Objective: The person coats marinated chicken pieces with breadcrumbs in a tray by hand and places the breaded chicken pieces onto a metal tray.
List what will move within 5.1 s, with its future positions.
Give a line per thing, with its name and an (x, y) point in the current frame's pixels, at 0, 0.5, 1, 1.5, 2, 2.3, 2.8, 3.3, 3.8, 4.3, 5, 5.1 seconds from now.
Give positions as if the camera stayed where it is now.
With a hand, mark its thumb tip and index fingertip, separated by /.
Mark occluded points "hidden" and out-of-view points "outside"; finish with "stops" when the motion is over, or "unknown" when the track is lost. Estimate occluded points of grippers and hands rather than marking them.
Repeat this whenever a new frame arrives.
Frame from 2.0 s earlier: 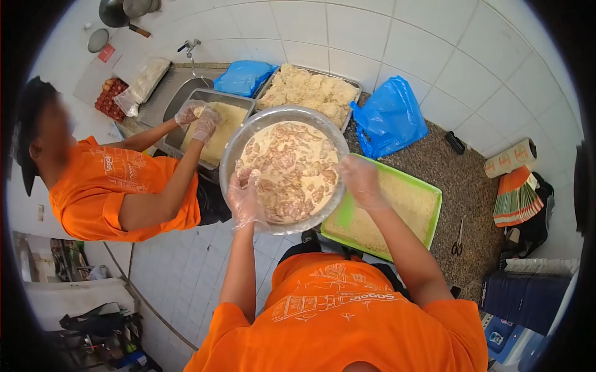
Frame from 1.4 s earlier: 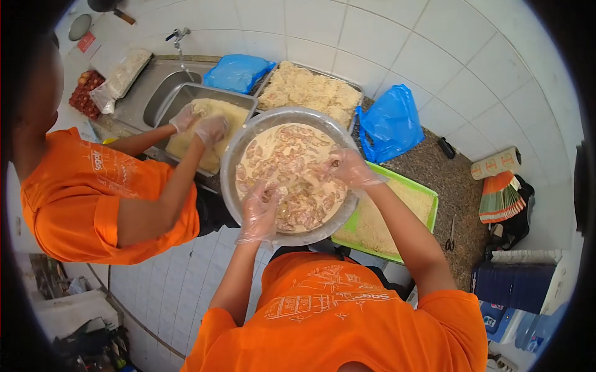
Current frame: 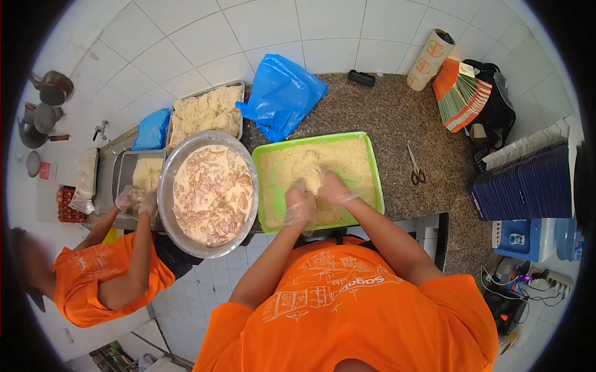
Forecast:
blue plastic bag with loop handles: (281, 95) (281, 95) (281, 95) (281, 95) (281, 95) (281, 95) (281, 95) (301, 93) (324, 98) stops
marinated chicken piece: (312, 167) (312, 168) (313, 168) (313, 169) (285, 143) (229, 120) (214, 117) (216, 121) (216, 121) hidden hidden hidden
left hand: (310, 186)/(307, 180) (303, 149)/(295, 143) (342, 154)/(327, 132) (294, 159)/(271, 147) (221, 200)/(222, 191) (202, 216)/(197, 210) (189, 223)/(188, 219) (191, 225)/(191, 221) (192, 182)/(187, 182) (200, 223)/(197, 220) (207, 224)/(205, 221) (204, 228)/(203, 225)
right hand: (316, 190)/(319, 166) (346, 176)/(346, 159) (349, 170)/(352, 169) (307, 177)/(316, 170) (285, 130)/(282, 123) (234, 116)/(229, 111) (211, 128)/(208, 114) (238, 113)/(236, 95) (212, 147)/(218, 116) (203, 150)/(206, 149) (208, 148)/(211, 146) (208, 151)/(211, 150)

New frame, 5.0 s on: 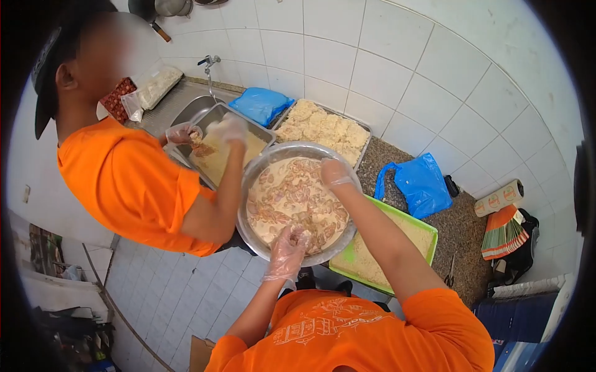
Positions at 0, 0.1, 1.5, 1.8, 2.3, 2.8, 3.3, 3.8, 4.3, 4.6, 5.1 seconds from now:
marinated chicken piece: (322, 175) (316, 177) (389, 231) (389, 231) hidden hidden hidden (394, 243) (399, 235) (375, 159) (344, 128)
left hand: (305, 234)/(300, 229) (303, 236)/(298, 231) (372, 257)/(369, 230) (368, 259)/(370, 248) (385, 229)/(384, 222) (387, 221)/(387, 211) (416, 239)/(415, 217) (392, 225)/(384, 205) (373, 234)/(371, 229) (319, 229)/(323, 226) (283, 215)/(289, 215)
right hand: (325, 166)/(328, 166) (320, 167)/(322, 168) (392, 271)/(408, 255) (371, 262)/(384, 240) (401, 242)/(409, 228) (411, 251)/(413, 236) (427, 247)/(427, 241) (382, 245)/(390, 244) (409, 223)/(405, 222) (381, 149)/(377, 145) (340, 129)/(348, 117)

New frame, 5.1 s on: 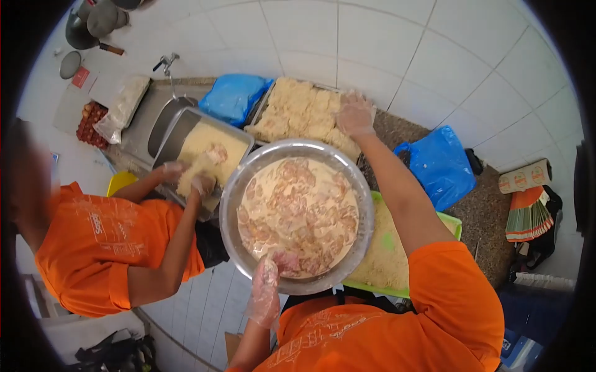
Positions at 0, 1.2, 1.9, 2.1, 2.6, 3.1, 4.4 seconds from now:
marinated chicken piece: (339, 107) (357, 111) stops
marinated chicken piece: hidden (368, 194) (414, 229) (414, 229) hidden hidden (402, 239)
left hand: (272, 260)/(282, 250) (274, 262)/(281, 251) (389, 272)/(388, 249) (392, 262)/(393, 245) (406, 243)/(408, 232) (407, 228)/(403, 220) (394, 258)/(387, 242)
right hand: (335, 110)/(342, 92) (368, 199)/(368, 197) (414, 276)/(435, 256) (388, 265)/(402, 242) (416, 250)/(423, 232) (436, 252)/(437, 238) (414, 239)/(412, 233)

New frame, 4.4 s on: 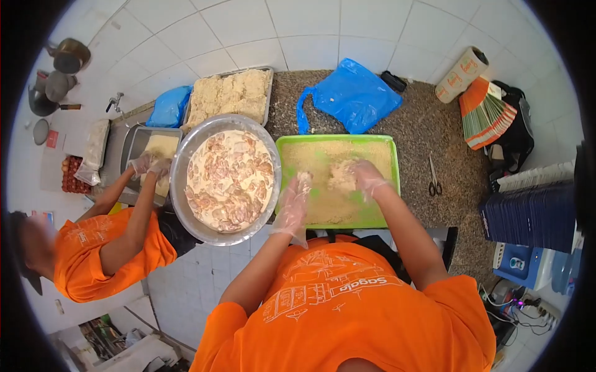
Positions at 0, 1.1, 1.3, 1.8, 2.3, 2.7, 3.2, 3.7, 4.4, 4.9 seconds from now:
marinated chicken piece: (343, 177) (251, 85) stops
marinated chicken piece: hidden hidden hidden (238, 137) (324, 143) (328, 160) hidden hidden hidden (335, 174)
left hand: (308, 184)/(303, 174) (201, 211)/(211, 206) (205, 211)/(213, 207) (207, 223)/(215, 217) (296, 207)/(299, 200) (319, 202)/(306, 186) (314, 191)/(311, 182) (332, 152)/(330, 145) (353, 165)/(345, 146) (307, 169)/(295, 155)
right hand: (345, 169)/(343, 164) (202, 85)/(213, 64) (222, 136)/(223, 117) (234, 133)/(235, 131) (320, 142)/(318, 139) (354, 206)/(366, 179) (340, 193)/(354, 168) (348, 169)/(353, 154) (373, 178)/(373, 169) (329, 183)/(337, 175)

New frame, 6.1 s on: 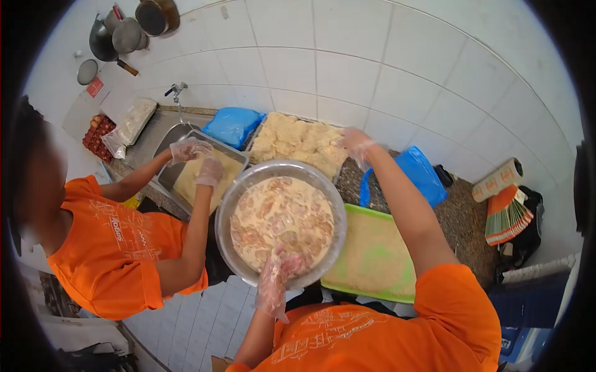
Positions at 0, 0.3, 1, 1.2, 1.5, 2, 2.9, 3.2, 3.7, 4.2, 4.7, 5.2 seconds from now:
marinated chicken piece: (333, 146) (310, 144) (307, 147) (310, 147) (319, 149) (319, 149) (319, 149) (319, 149) hidden hidden hidden hidden
marinated chicken piece: hidden hidden hidden hidden hidden (299, 201) (389, 223) (381, 233) hidden hidden hidden hidden
left hand: (276, 253)/(283, 245) (241, 251)/(248, 244) (249, 248)/(253, 240) (255, 249)/(246, 240) (261, 244)/(256, 236) (267, 264)/(262, 253) (365, 271)/(365, 258) (363, 264)/(358, 244) (362, 247)/(362, 239) (374, 220)/(371, 222) (391, 229)/(388, 214) (413, 254)/(412, 235)
right hand: (336, 142)/(334, 138) (304, 138)/(305, 136) (297, 149)/(299, 134) (298, 151)/(298, 132) (304, 177)/(309, 163) (297, 196)/(298, 193) (391, 215)/(393, 209) (405, 268)/(418, 254) (380, 260)/(394, 243) (387, 225)/(392, 222) (414, 252)/(413, 242) (424, 262)/(425, 256)

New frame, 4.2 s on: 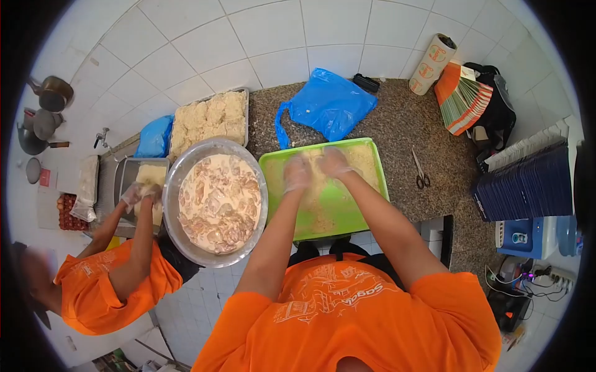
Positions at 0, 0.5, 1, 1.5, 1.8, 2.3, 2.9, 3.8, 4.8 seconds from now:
marinated chicken piece: hidden hidden hidden hidden hidden hidden hidden (329, 175) (224, 106)
left hand: (301, 157)/(300, 161) (321, 159)/(313, 146) (359, 175)/(349, 155) (326, 216)/(320, 202) (321, 217)/(320, 207) (314, 154)/(304, 144) (360, 170)/(352, 149) (292, 190)/(281, 179) (191, 241)/(203, 234)
right hand: (318, 157)/(324, 151) (356, 172)/(351, 162) (372, 178)/(372, 171) (329, 216)/(334, 201) (330, 214)/(332, 198) (353, 188)/(355, 173) (371, 182)/(370, 178) (333, 166)/(329, 166) (220, 93)/(223, 93)

